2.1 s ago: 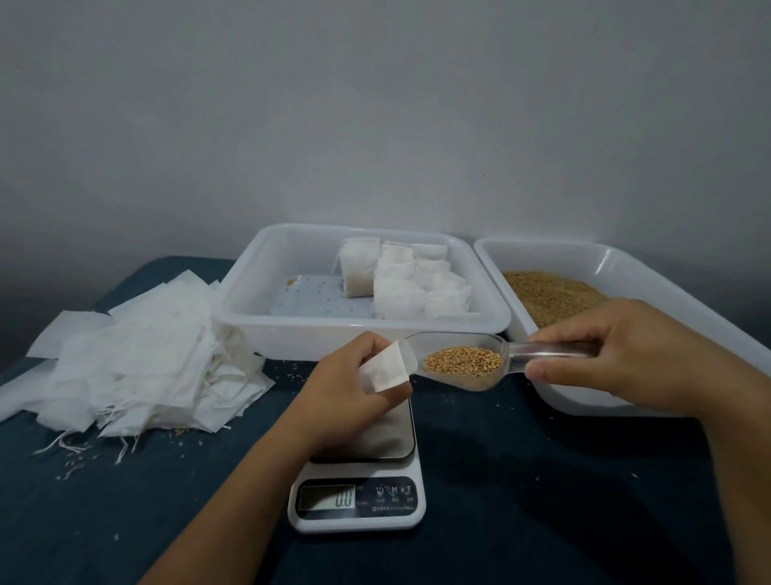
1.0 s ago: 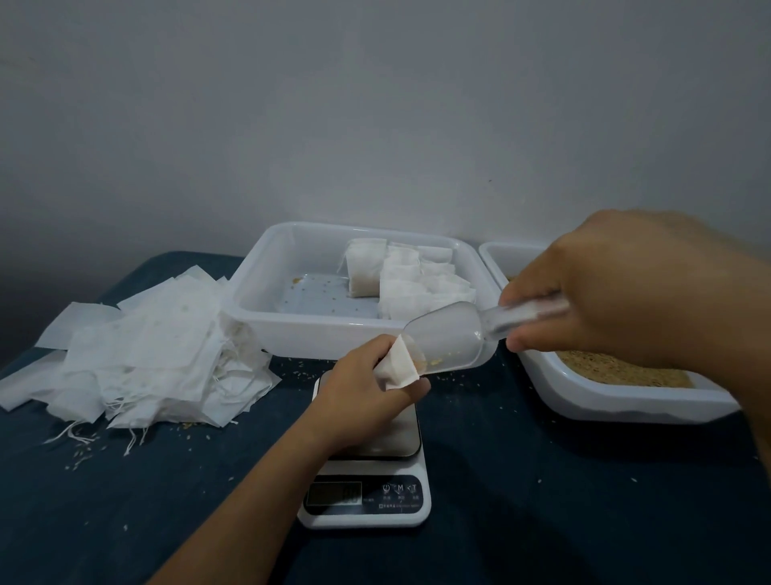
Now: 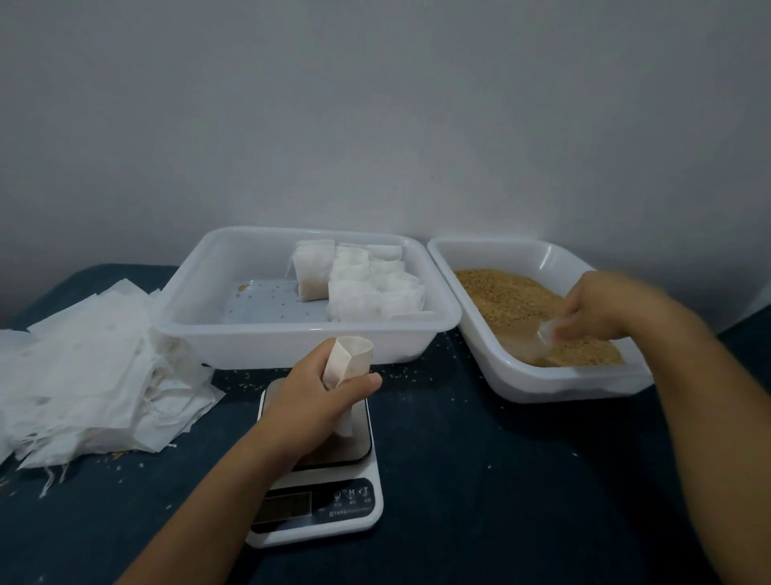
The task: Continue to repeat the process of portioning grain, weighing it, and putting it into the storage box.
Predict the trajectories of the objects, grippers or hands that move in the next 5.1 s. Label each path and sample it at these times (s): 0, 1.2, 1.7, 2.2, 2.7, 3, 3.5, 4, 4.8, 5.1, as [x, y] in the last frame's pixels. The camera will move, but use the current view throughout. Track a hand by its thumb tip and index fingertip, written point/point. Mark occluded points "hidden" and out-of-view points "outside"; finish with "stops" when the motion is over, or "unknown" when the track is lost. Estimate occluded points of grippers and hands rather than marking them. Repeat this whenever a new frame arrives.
clear plastic scoop: [534, 337] [405, 331] [392, 326] [402, 323] [389, 287] [335, 286] [384, 257] [397, 259] [490, 313] [497, 317]
white filter pouch with grain: [347, 368] [313, 351] [324, 362] [322, 360] [313, 347] [317, 389] [355, 362] [353, 347] [355, 338] [362, 330]
left hand: [376, 373]/[369, 360] [336, 355]/[315, 350] [347, 367]/[331, 350] [345, 364]/[327, 356] [344, 354]/[344, 335] [346, 366]/[363, 360] [359, 355]/[372, 354] [366, 365]/[370, 346] [363, 364]/[360, 353] [374, 358]/[374, 341]
right hand: [537, 338]/[563, 341] [444, 338]/[443, 324] [424, 323]/[429, 302] [444, 330]/[447, 308] [412, 332]/[421, 330] [339, 360]/[343, 338] [371, 325]/[386, 333] [370, 328]/[391, 337] [495, 309]/[511, 297] [379, 320]/[377, 306]

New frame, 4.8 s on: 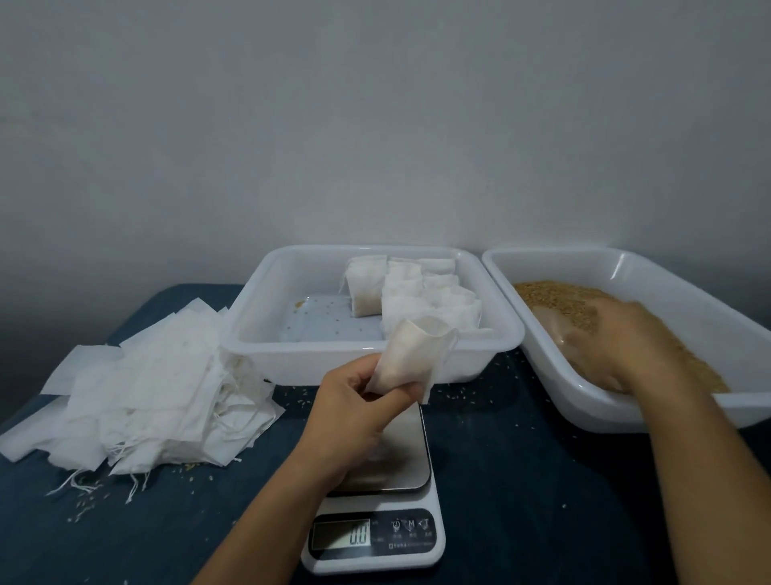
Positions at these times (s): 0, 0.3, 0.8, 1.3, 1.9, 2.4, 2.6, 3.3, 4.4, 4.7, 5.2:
clear plastic scoop: [557, 330] [568, 336] [587, 346] stops
white filter pouch with grain: [412, 358] [420, 351] [509, 261] [551, 273] [548, 277] [547, 278] [543, 279] [547, 281] [450, 328] [425, 365] [428, 375]
left hand: [421, 386]/[417, 374] [432, 380]/[431, 361] [495, 282]/[502, 271] [540, 282]/[543, 274] [540, 292]/[545, 281] [538, 293]/[542, 283] [535, 295]/[539, 284] [553, 306]/[542, 286] [470, 366]/[463, 341] [446, 396]/[436, 377] [443, 401]/[439, 373]
right hand: [562, 326]/[580, 312] [438, 341]/[436, 326] [536, 254]/[526, 264] [573, 255]/[556, 274] [577, 258]/[559, 291] [575, 257]/[561, 296] [572, 260]/[561, 303] [578, 246]/[560, 264] [486, 269]/[479, 274] [550, 337]/[548, 339] [577, 363]/[566, 367]

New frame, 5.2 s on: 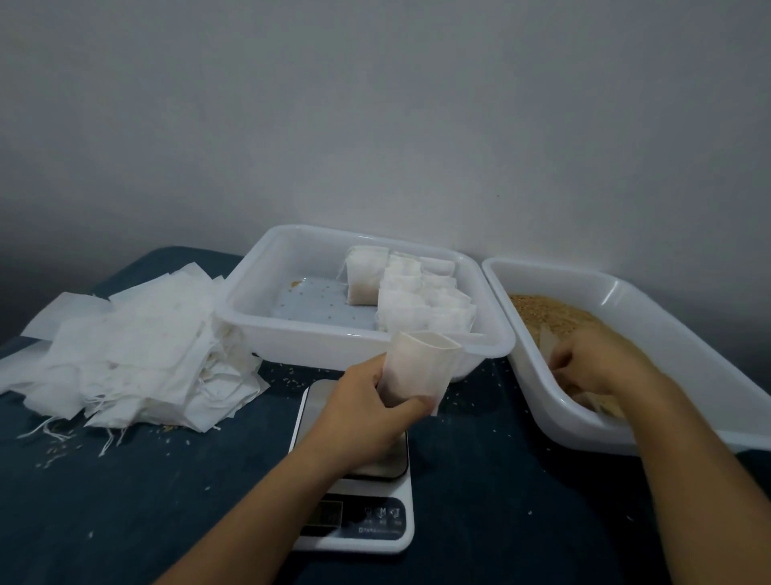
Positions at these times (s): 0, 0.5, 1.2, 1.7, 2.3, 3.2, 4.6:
clear plastic scoop: [557, 356] [563, 362] [570, 360] [586, 301] [501, 339] [475, 310] [375, 312]
white filter pouch with grain: [419, 370] [441, 382] [431, 376] [408, 361] [381, 356] [385, 364] [358, 408]
left hand: [430, 398]/[431, 370] [452, 410]/[453, 378] [447, 414]/[441, 391] [416, 384]/[413, 362] [388, 377]/[384, 362] [392, 384]/[388, 373] [337, 382]/[342, 388]
right hand: [561, 379]/[549, 382] [572, 396]/[597, 402] [577, 352]/[615, 357] [603, 329]/[610, 354] [568, 356]/[565, 325] [540, 311]/[528, 286] [379, 391]/[406, 399]

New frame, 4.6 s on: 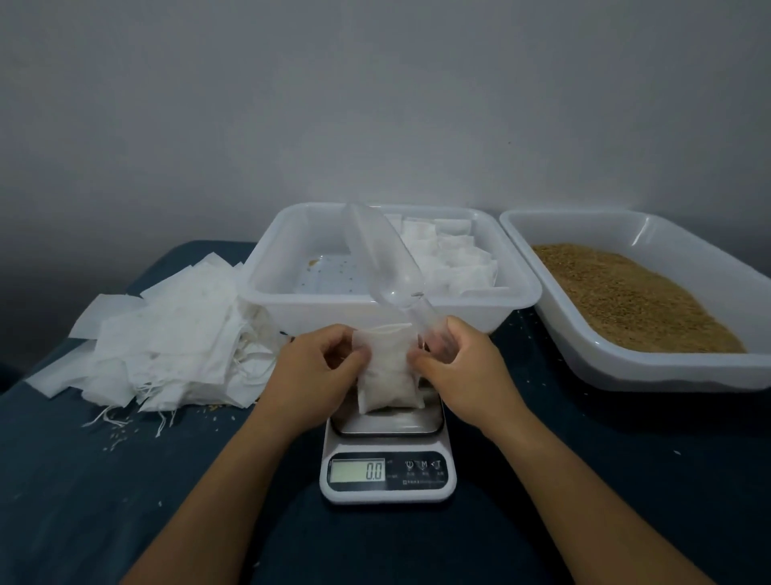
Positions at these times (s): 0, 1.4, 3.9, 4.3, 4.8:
clear plastic scoop: [394, 273] [435, 273] [486, 246] stops
white filter pouch with grain: [388, 368] [389, 373] [375, 251] stops
left hand: [365, 348]/[370, 352] [369, 333]/[356, 356] [337, 443]/[337, 433] [199, 341]/[176, 319] [209, 322]/[214, 314]
right hand: [408, 352]/[435, 357] [439, 337]/[457, 352] [467, 319]/[485, 340] stops

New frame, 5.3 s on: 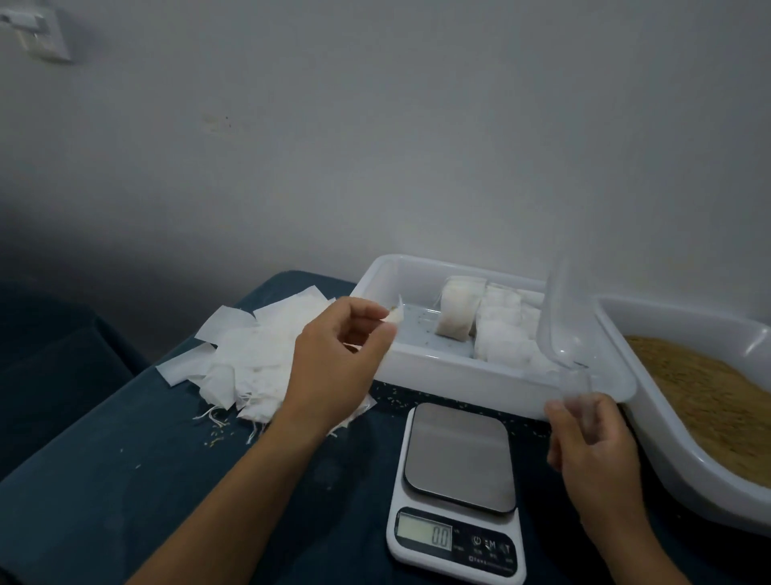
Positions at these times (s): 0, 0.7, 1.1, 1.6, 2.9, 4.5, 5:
clear plastic scoop: [567, 332] [568, 337] [617, 337] [583, 332] [556, 337] [521, 360] [560, 348]
empty white filter pouch: [383, 323] [529, 399] [531, 397] [487, 397] [513, 420] [506, 460] [535, 430]
left hand: [387, 324]/[384, 316] [524, 413]/[521, 390] [479, 371]/[503, 385] [476, 390]/[469, 399] [509, 417]/[520, 417] [536, 417]/[549, 413] [556, 473]/[565, 467]
right hand: [550, 402]/[556, 413] [525, 411]/[535, 419] [559, 429]/[570, 427] [540, 400]/[551, 417] [525, 411]/[535, 423] [527, 427]/[536, 431] [562, 429]/[563, 430]

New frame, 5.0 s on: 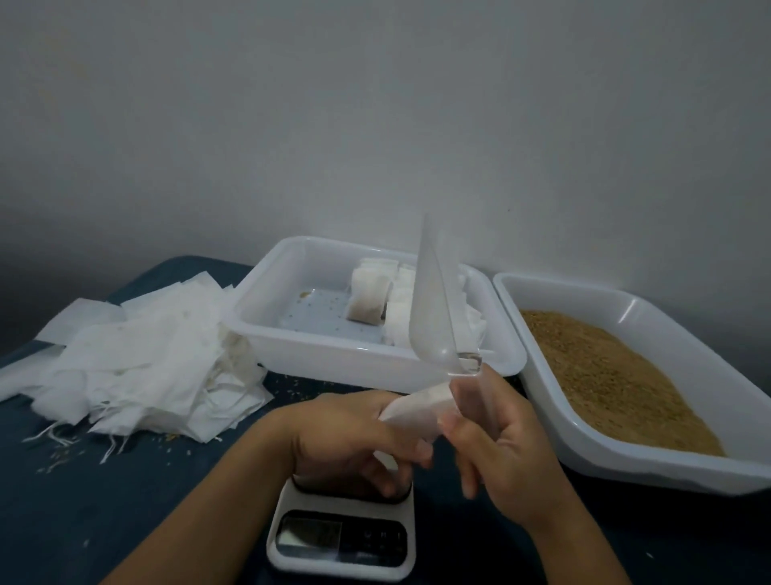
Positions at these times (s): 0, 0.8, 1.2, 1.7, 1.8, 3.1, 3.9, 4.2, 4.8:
clear plastic scoop: [443, 326] [415, 357] [468, 312] [431, 331] [438, 327] [424, 329] [398, 354] [418, 346] [425, 350]
empty white filter pouch: [417, 414] [405, 427] [408, 397] [419, 414] [424, 413] [418, 403] [411, 414] [424, 415] [424, 440]
left hand: [436, 456]/[447, 448] [440, 456]/[453, 452] [436, 432]/[442, 402] [441, 432]/[456, 413] [448, 434]/[452, 399] [435, 415]/[438, 393] [441, 423]/[457, 412] [433, 441]/[437, 440] [444, 488]/[473, 451]
right hand: [442, 410]/[447, 410] [430, 433]/[434, 429] [462, 396]/[454, 386] [440, 404]/[469, 419] [444, 399]/[470, 417] [439, 395]/[432, 401] [429, 423]/[423, 386] [452, 419]/[447, 398] [455, 430]/[443, 413]

